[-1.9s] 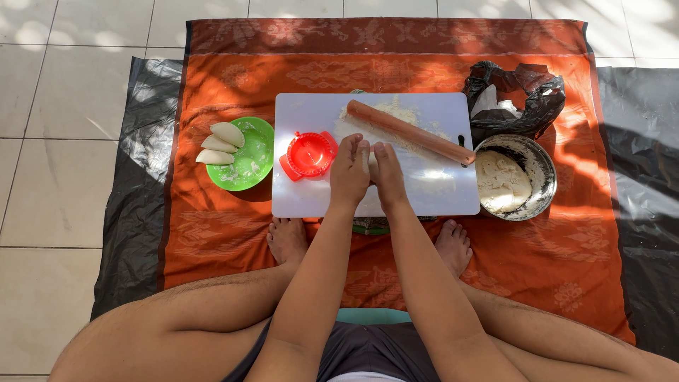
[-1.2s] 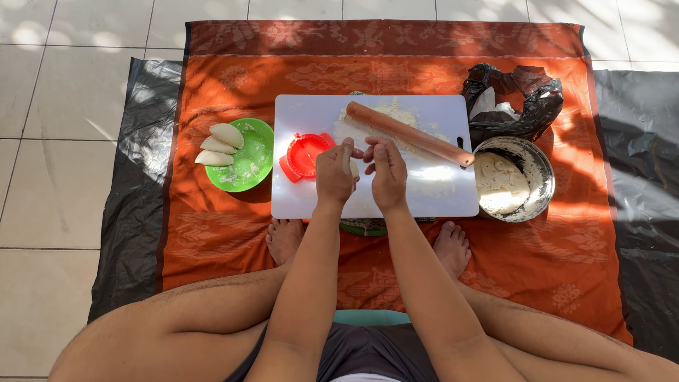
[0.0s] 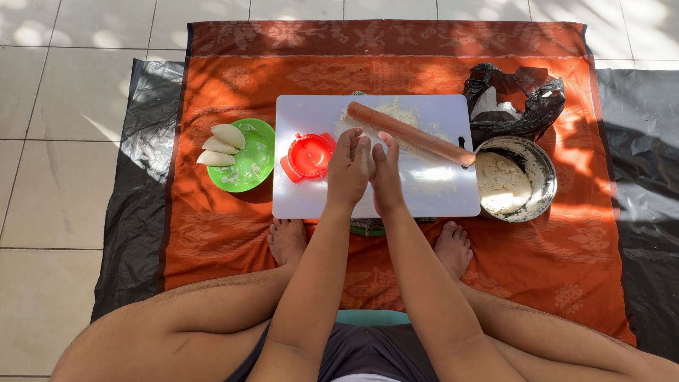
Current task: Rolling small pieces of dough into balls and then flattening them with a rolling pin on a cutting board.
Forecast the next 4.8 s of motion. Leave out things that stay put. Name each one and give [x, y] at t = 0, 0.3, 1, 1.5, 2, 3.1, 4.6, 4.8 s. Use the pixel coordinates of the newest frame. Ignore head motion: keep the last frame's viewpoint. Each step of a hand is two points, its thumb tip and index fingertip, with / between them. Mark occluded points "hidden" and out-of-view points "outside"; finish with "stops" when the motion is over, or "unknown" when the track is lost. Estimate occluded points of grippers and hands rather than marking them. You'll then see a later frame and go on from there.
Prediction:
small piece of dough: [370, 163] [317, 156] [362, 163] [393, 169] [372, 157] [392, 164] [395, 162] [390, 159]
left hand: [365, 139]/[361, 130] [308, 135]/[316, 134] [350, 135]/[348, 138] [358, 134]/[351, 142] [381, 149]/[370, 145] [363, 141]/[354, 143] [354, 130]/[357, 142] [355, 135]/[359, 131]
right hand: [381, 143]/[384, 132] [365, 153]/[349, 133] [366, 159]/[352, 150] [386, 149]/[379, 164] [380, 154]/[366, 150] [368, 151]/[383, 165] [369, 153]/[384, 164] [363, 145]/[376, 160]

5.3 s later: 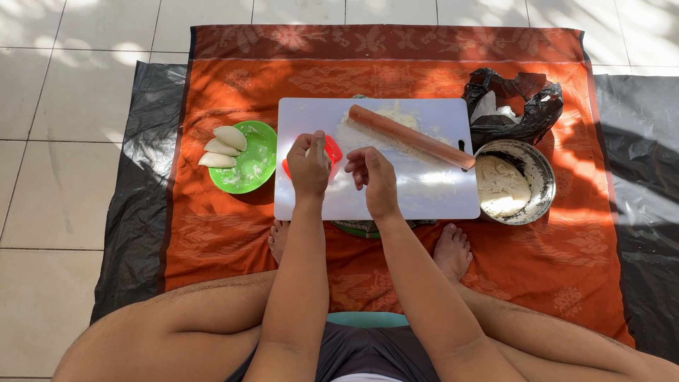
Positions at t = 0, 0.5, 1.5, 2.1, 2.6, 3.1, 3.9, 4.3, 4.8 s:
small piece of dough: [393, 165] [394, 169] hidden [396, 177] [324, 154] [364, 170] [374, 168] [345, 169] [372, 176]
left hand: [320, 135]/[326, 147] [380, 143]/[377, 149] [343, 139]/[353, 171] [364, 140]/[361, 139] [325, 136]/[330, 143] [355, 138]/[354, 148] [372, 144]/[361, 140] [327, 140]/[346, 156] [348, 140]/[352, 149]
right hand: [373, 149]/[347, 155] [391, 147]/[386, 166] [384, 149]/[371, 144] [418, 146]/[391, 168] [389, 150]/[351, 135] [381, 162]/[364, 147] [389, 150]/[356, 158] [381, 147]/[365, 145] [386, 165]/[369, 161]

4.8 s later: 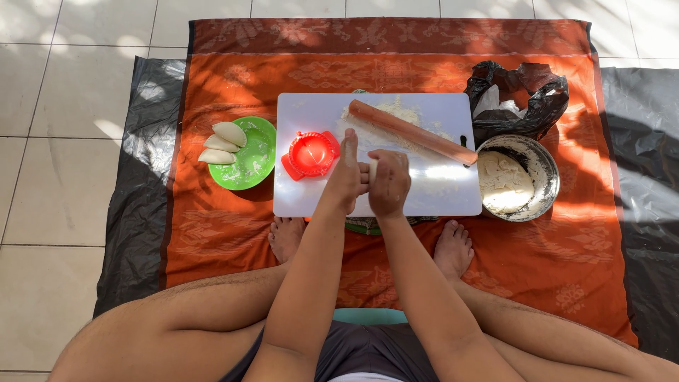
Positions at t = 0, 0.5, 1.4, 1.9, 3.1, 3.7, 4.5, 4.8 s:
small piece of dough: [372, 171] [389, 169] [363, 165] [408, 162] [349, 166] [365, 173] [384, 183] [384, 183]
red dumpling mold: [311, 154] [311, 154] [311, 154] [311, 154] [311, 154] [311, 154] [321, 133] [320, 130]
left hand: [348, 135]/[353, 144] [365, 140]/[368, 138] [352, 130]/[362, 152] [359, 130]/[371, 146] [334, 132]/[353, 147] [349, 128]/[337, 127] [333, 151]/[308, 116] [339, 130]/[321, 112]
right hand: [386, 160]/[369, 156] [390, 139]/[386, 159] [403, 149]/[372, 132] [391, 146]/[400, 158] [417, 142]/[393, 133] [376, 153]/[387, 161] [421, 149]/[431, 132] [422, 157]/[431, 139]

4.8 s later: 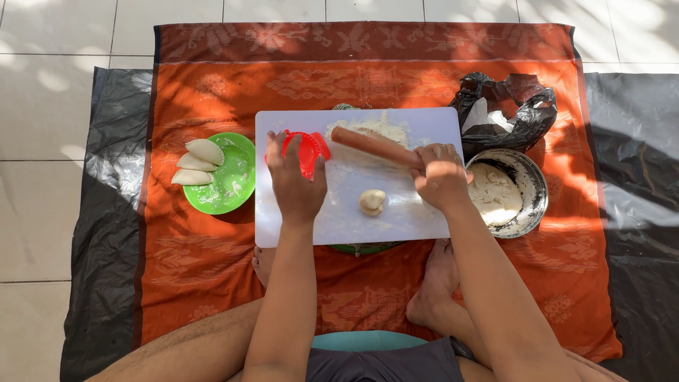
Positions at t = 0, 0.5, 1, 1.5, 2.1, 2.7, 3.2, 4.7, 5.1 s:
wooden rolling pin: [401, 155] [385, 182] [380, 189] [373, 207] [372, 191] [373, 209] [372, 193] [403, 156] [403, 156]
left hand: [319, 154]/[299, 136] [338, 162]/[332, 141] [333, 181]/[332, 153] [332, 207]/[338, 168] [355, 167]/[339, 142] [351, 197]/[339, 172] [355, 175]/[344, 151] [350, 199]/[356, 178] [363, 195]/[366, 192]
right hand: [408, 175]/[417, 155] [391, 195]/[397, 183] [375, 192]/[387, 182] [382, 211]/[379, 199] [383, 170]/[387, 154] [386, 210]/[390, 191] [384, 177]/[387, 160] [368, 203]/[374, 190] [367, 211]/[375, 182]

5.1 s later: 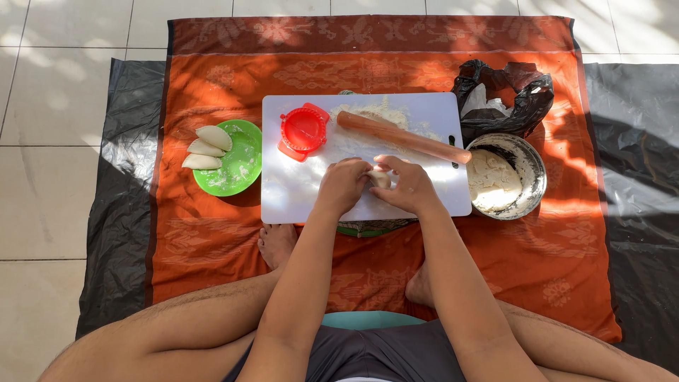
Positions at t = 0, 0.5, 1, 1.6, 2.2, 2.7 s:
small piece of dough: [379, 177] [385, 163] [372, 163] stops
wooden rolling pin: [404, 137] [404, 137] [404, 137] [403, 137] [380, 167] [378, 158]
left hand: [366, 176]/[369, 174] [366, 175]/[370, 163] [359, 165]/[352, 154] [353, 167]/[348, 151] [298, 149]/[302, 139] [350, 131]/[342, 113]
right hand: [370, 190]/[377, 163] [382, 165]/[389, 152] [383, 164]/[398, 153] [413, 153]/[419, 134] [400, 182]/[400, 163] [388, 140]/[394, 129]

